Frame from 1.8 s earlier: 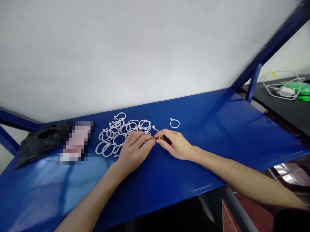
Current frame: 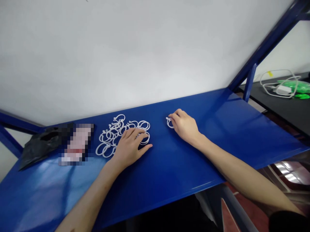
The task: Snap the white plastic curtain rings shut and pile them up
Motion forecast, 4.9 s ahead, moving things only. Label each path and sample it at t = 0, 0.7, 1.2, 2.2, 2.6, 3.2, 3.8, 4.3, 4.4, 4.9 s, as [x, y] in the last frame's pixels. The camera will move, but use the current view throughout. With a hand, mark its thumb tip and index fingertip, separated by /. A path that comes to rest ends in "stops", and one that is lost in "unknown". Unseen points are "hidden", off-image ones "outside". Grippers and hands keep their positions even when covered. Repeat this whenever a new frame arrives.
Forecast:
white plastic curtain ring: hidden [150, 138] [151, 132] [153, 142] [153, 142] [173, 116] [171, 119] stops
white plastic curtain ring: hidden [153, 144] [153, 144] [153, 144] [153, 144] [152, 141] [156, 135] [155, 135] [154, 135] [152, 141]
left hand: [149, 143]/[148, 137] [151, 143]/[149, 144] [147, 139]/[149, 136] [148, 140]/[150, 144] [149, 141]/[150, 148] [153, 146]/[155, 144] [152, 142]/[156, 143] [148, 139]/[151, 135] [148, 137]/[148, 134] [147, 137]/[149, 140]
right hand: [172, 119]/[169, 117] [155, 140]/[150, 136] [156, 137]/[153, 136] [159, 141]/[151, 141] [160, 143]/[151, 143] [173, 113]/[170, 112] [159, 132]/[155, 127] [158, 134]/[155, 130] [157, 135]/[155, 132] [156, 142]/[153, 142]

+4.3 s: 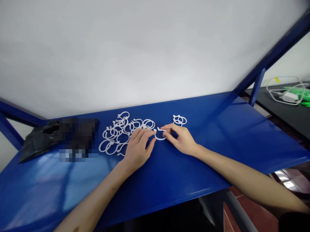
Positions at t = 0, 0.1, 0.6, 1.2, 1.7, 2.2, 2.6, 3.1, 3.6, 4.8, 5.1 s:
white plastic curtain ring: [160, 134] [160, 135] [158, 140] [182, 108] [177, 118] stops
white plastic curtain ring: hidden hidden [150, 124] [150, 124] [150, 124] [150, 124] [150, 126] [157, 130] [155, 134] [160, 136] [160, 135]
white plastic curtain ring: hidden hidden hidden hidden hidden hidden hidden [155, 127] [152, 136] [149, 134] [146, 134]
left hand: [154, 138]/[157, 135] [154, 136]/[153, 133] [153, 136]/[155, 139] [109, 118]/[97, 118] [136, 127]/[135, 121] [142, 132]/[145, 128] [144, 132]/[146, 131] [143, 132]/[146, 128] [152, 140]/[154, 131] [148, 132]/[147, 134] [150, 136]/[148, 133]
right hand: [164, 133]/[161, 130] [163, 135]/[161, 132] [162, 142]/[159, 142] [180, 110]/[180, 106] [177, 117]/[175, 117] [175, 116]/[173, 117] [159, 139]/[151, 133] [159, 138]/[158, 137] [160, 137]/[155, 135] [162, 132]/[157, 130] [164, 130]/[159, 128]

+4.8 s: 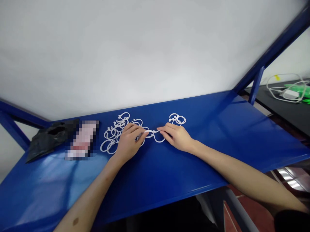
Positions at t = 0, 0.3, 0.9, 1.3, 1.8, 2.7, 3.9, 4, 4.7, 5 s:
white plastic curtain ring: [159, 136] [160, 134] [156, 139] [159, 135] [180, 115] [177, 116] hidden hidden hidden hidden
white plastic curtain ring: [149, 134] [146, 133] [148, 136] [150, 137] [152, 139] [148, 142] [155, 133] [155, 134] [157, 137] [156, 138]
left hand: [147, 132]/[147, 133] [149, 136]/[148, 133] [150, 136]/[152, 141] [154, 139]/[154, 137] [153, 143]/[155, 142] [145, 129]/[147, 129] [153, 137]/[153, 135] [152, 136]/[153, 133] [153, 136]/[153, 130] [153, 135]/[155, 134]
right hand: [161, 132]/[157, 130] [163, 130]/[158, 128] [160, 139]/[156, 139] [162, 132]/[158, 132] [180, 114]/[179, 115] [157, 146]/[149, 140] [162, 135]/[158, 133] [162, 136]/[157, 133] [160, 137]/[160, 136] [160, 138]/[156, 135]

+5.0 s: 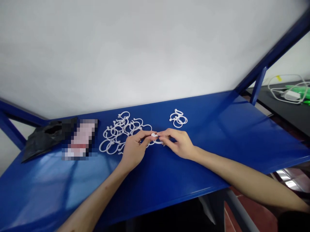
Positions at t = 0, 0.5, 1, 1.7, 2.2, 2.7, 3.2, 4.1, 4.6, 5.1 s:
white plastic curtain ring: [157, 139] [158, 141] [186, 113] hidden hidden hidden hidden hidden hidden hidden
white plastic curtain ring: hidden hidden hidden [157, 138] [161, 132] [160, 141] [165, 125] [173, 114] stops
white plastic curtain ring: hidden hidden hidden hidden hidden [148, 128] [148, 128] [149, 131] [157, 135] [157, 132]
left hand: [154, 135]/[156, 134] [153, 138]/[158, 139] [155, 140]/[155, 138] [158, 140]/[157, 143] [154, 137]/[153, 129] [156, 138]/[157, 142] [151, 135]/[151, 130] [148, 135]/[149, 135] [153, 135]/[152, 129] [153, 134]/[152, 133]
right hand: [161, 138]/[158, 136] [164, 142]/[156, 142] [188, 112]/[187, 111] [182, 111]/[181, 110] [164, 131]/[163, 129] [163, 139]/[159, 139] [167, 127]/[164, 126] [175, 115]/[172, 113] [161, 138]/[158, 131] [162, 136]/[159, 127]

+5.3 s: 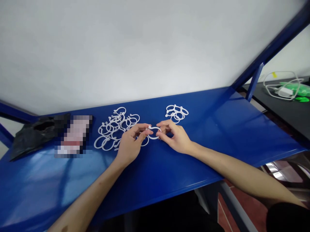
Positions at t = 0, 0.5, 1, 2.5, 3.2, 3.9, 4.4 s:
white plastic curtain ring: [154, 132] [153, 138] [173, 113] hidden hidden hidden hidden
white plastic curtain ring: [144, 140] [144, 141] [144, 141] [152, 136] [175, 116] hidden hidden
white plastic curtain ring: hidden hidden hidden hidden hidden [147, 124] [153, 129]
left hand: [149, 130]/[150, 127] [148, 133]/[151, 129] [152, 140]/[145, 137] [148, 134]/[153, 138] [142, 129]/[140, 122] [145, 133]/[146, 136] [152, 140]/[158, 142]
right hand: [158, 135]/[156, 127] [158, 140]/[152, 139] [174, 112]/[172, 110] [159, 141]/[149, 139] [175, 115]/[173, 116] [158, 132]/[155, 126] [159, 129]/[157, 126]

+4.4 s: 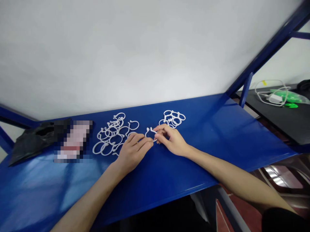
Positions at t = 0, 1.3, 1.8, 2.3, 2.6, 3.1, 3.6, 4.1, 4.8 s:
white plastic curtain ring: [151, 134] [176, 124] [178, 130] stops
white plastic curtain ring: [134, 125] [134, 125] [135, 127] [148, 132] [152, 133] [151, 141] [179, 118] [185, 124] [184, 125]
white plastic curtain ring: hidden hidden hidden hidden [130, 136] [130, 136] hidden hidden [137, 135]
left hand: [150, 144]/[155, 147] [142, 135]/[141, 132] [139, 133]/[139, 132] [148, 141]/[152, 143] [152, 144]/[155, 142] [147, 138]/[149, 140] [141, 134]/[140, 131] [136, 135]/[136, 133] [140, 135]/[143, 130]
right hand: [156, 134]/[154, 131] [176, 121]/[174, 122] [176, 116]/[171, 116] [154, 139]/[156, 135] [157, 135]/[156, 131] [156, 142]/[152, 142] [173, 119]/[169, 120] [185, 121]/[183, 121] [186, 117]/[185, 117]

